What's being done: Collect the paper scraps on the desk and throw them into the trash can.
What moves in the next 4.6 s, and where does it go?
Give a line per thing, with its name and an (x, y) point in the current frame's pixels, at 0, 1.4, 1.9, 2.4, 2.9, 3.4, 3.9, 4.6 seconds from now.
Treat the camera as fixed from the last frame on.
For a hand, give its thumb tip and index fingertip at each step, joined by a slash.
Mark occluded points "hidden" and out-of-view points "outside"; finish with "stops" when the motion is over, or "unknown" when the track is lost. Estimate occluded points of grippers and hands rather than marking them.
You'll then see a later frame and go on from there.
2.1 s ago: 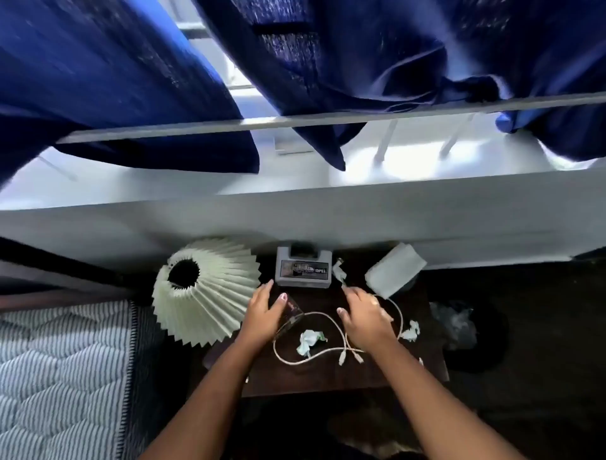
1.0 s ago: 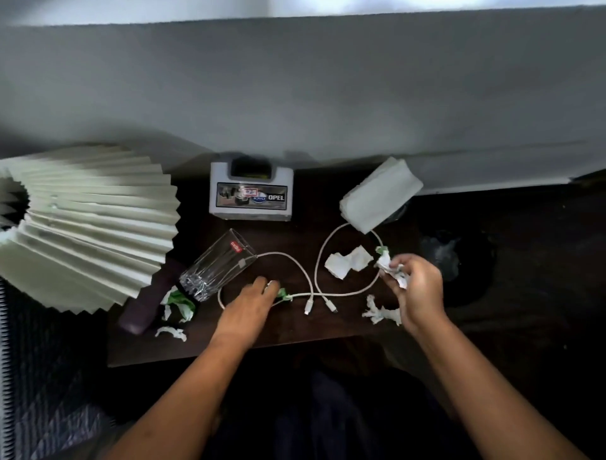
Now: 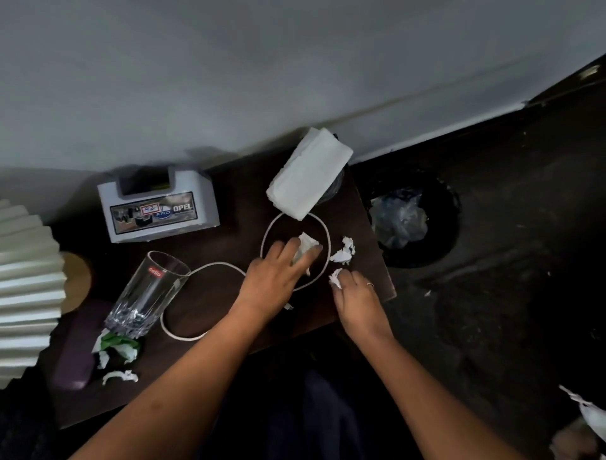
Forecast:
green and white crumpled paper scrap: hidden (108, 399) (51, 424) (122, 390) (46, 457) outside (213, 454) (457, 237)
white crumpled printed paper scrap: (343, 251) (200, 363) (189, 377) (178, 391) (166, 407) (152, 451) (275, 419) (474, 225)
flat white paper scrap: (306, 246) (142, 373) (93, 407) (97, 418) (101, 431) hidden hidden hidden
ragged white paper scrap: (336, 278) outside hidden hidden hidden hidden hidden hidden
green and white torn paper scrap: (116, 347) (116, 347) (115, 336) (123, 371) (152, 392) (128, 428) hidden hidden
thin white paper strip: (120, 376) (120, 376) (120, 376) (135, 372) hidden hidden hidden hidden
left hand: (283, 272)/(312, 246) (138, 394)/(125, 378) (81, 421)/(83, 421) (131, 389)/(123, 356) (100, 414)/(86, 430) (125, 433)/(120, 420) (172, 438)/(243, 368) (430, 222)/(439, 214)
right hand: (334, 282)/(335, 278) (208, 350)/(179, 343) (142, 371)/(113, 350) (120, 379)/(122, 369) (155, 381)/(141, 379) (126, 409)/(102, 417) (227, 372)/(204, 386) (433, 224)/(444, 214)

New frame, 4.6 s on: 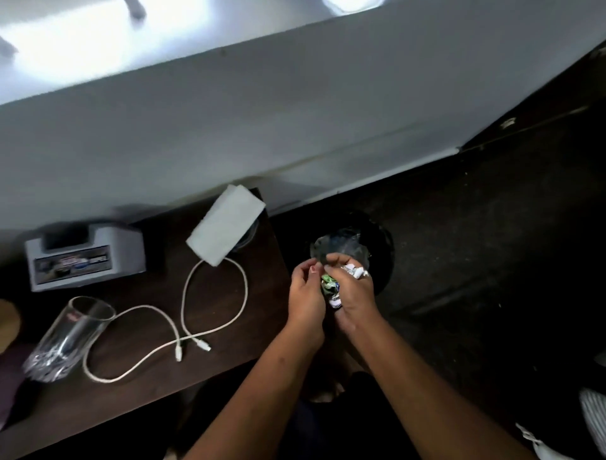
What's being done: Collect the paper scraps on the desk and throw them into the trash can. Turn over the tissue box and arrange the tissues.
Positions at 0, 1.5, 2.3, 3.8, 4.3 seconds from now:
gray plastic tissue box: (83, 256) (83, 256) (72, 257) (93, 304) (93, 304)
left hand: (316, 268)/(325, 261) (270, 230)/(275, 219) (64, 272)/(22, 253) (101, 322)/(84, 295) (143, 317)/(135, 299)
right hand: (323, 270)/(324, 262) (292, 224)/(287, 220) (99, 260)/(106, 225) (162, 288)/(153, 254) (216, 262)/(201, 236)

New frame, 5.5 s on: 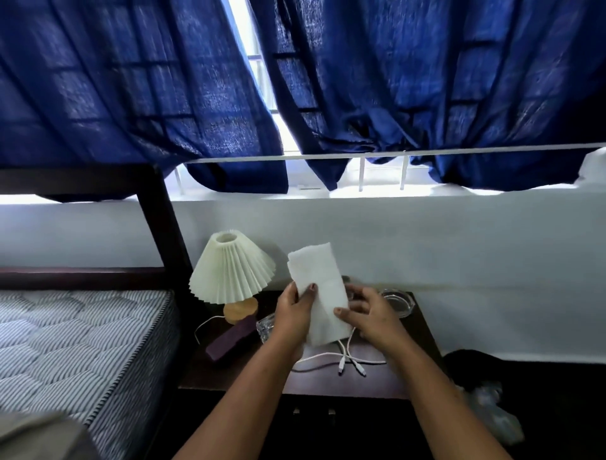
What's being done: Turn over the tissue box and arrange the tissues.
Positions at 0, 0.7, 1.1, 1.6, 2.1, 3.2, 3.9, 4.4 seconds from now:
stack of white tissues: (319, 292) (321, 292) (331, 266) (329, 258) (321, 260) (328, 264) (324, 269) (325, 269)
left hand: (315, 286)/(319, 282) (315, 302)/(319, 282) (318, 282)/(326, 257) (312, 277)/(327, 250) (314, 277)/(325, 266) (316, 280)/(326, 276) stops
right hand: (334, 312)/(341, 287) (332, 299)/(324, 282) (336, 270)/(326, 253) (344, 275)/(330, 246) (339, 275)/(329, 273) (335, 279)/(337, 280) (331, 279)/(335, 283) (334, 278)/(341, 282)

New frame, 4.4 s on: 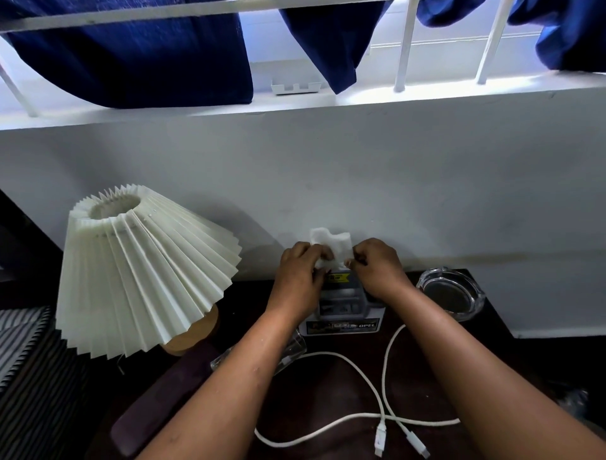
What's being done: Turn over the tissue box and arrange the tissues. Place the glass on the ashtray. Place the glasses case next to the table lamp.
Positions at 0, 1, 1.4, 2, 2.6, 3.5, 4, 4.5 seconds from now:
clear drinking glass: (290, 349) (266, 347) (271, 341) (280, 311) (438, 262) (460, 267) (461, 272) (460, 273)
purple glasses case: (163, 398) (163, 398) (163, 398) (163, 398) (163, 398) (163, 398) (163, 398) (177, 384)
left hand: (324, 265)/(330, 257) (255, 385)/(245, 345) (257, 377)/(238, 323) (295, 355)/(255, 305) (392, 348)/(394, 301) (400, 362)/(401, 323) (361, 366)/(369, 331) (180, 442)/(158, 380)
right hand: (347, 260)/(364, 270) (304, 373)/(309, 337) (285, 352)/(286, 343) (264, 327)/(307, 296) (404, 285)/(450, 245) (433, 279)/(473, 264) (442, 299)/(497, 277) (243, 411)/(245, 402)

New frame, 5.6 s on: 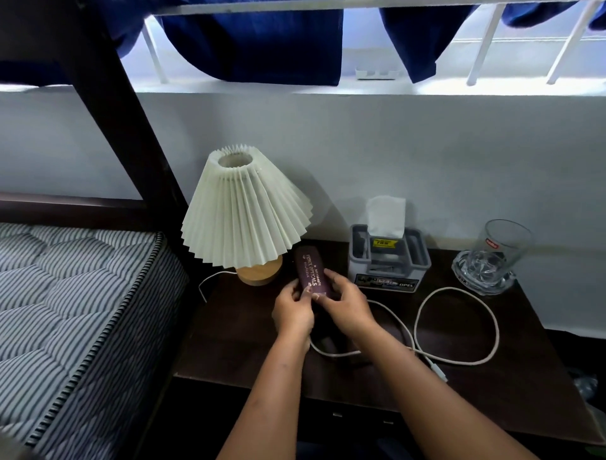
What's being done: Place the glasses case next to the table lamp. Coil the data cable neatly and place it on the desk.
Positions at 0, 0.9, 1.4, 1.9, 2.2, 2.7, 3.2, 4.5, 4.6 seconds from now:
purple glasses case: (312, 272) (318, 262) (326, 266) (355, 276) stops
white data cable: (415, 347) (415, 347) (415, 347) (414, 350) (407, 335) (405, 324) (377, 326) (365, 320) (355, 333)
left hand: (308, 288)/(300, 279) (306, 288)/(302, 270) (310, 292)/(305, 272) (342, 352)/(340, 324) (366, 365)/(356, 360) (402, 341)/(390, 328) (367, 324)/(375, 309) (320, 275)/(345, 268) (310, 272)/(332, 258)
right hand: (313, 296)/(325, 267) (327, 300)/(320, 261) (356, 312)/(351, 300) (409, 376)/(403, 361) (407, 329)/(402, 330) (411, 273)/(413, 281) (372, 326)/(352, 289) (396, 296)/(396, 310) (369, 327)/(373, 334)

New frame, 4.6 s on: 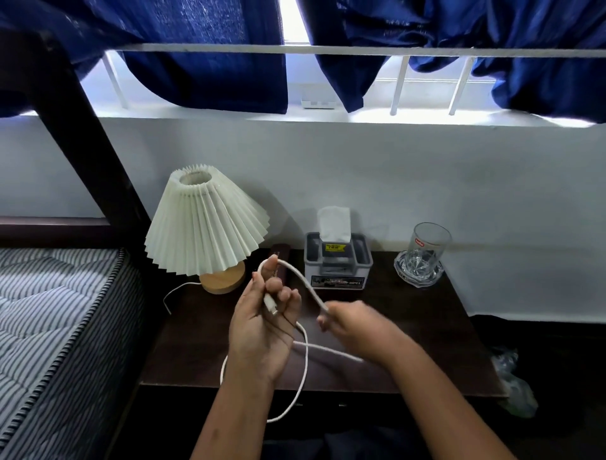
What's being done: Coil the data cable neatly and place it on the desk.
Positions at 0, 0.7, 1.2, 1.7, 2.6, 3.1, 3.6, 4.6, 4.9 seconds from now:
white data cable: (299, 318) (308, 331) (322, 291) (278, 291) (293, 294) (284, 291) (336, 298) (344, 317) (339, 324)
left hand: (261, 270)/(279, 258) (305, 305)/(315, 286) (304, 275)/(331, 263) (290, 283)/(275, 251) (283, 274)/(294, 254) (292, 287)/(285, 262) (323, 283)/(361, 284) (332, 296)/(358, 321) (320, 285)/(339, 317)
right hand: (317, 318)/(322, 324) (319, 319)/(315, 313) (334, 290)/(326, 293) (315, 328)/(320, 326) (312, 306)/(305, 319) (334, 292)/(339, 293) (345, 274)/(341, 281) (331, 291)/(339, 287) (332, 283)/(331, 284)

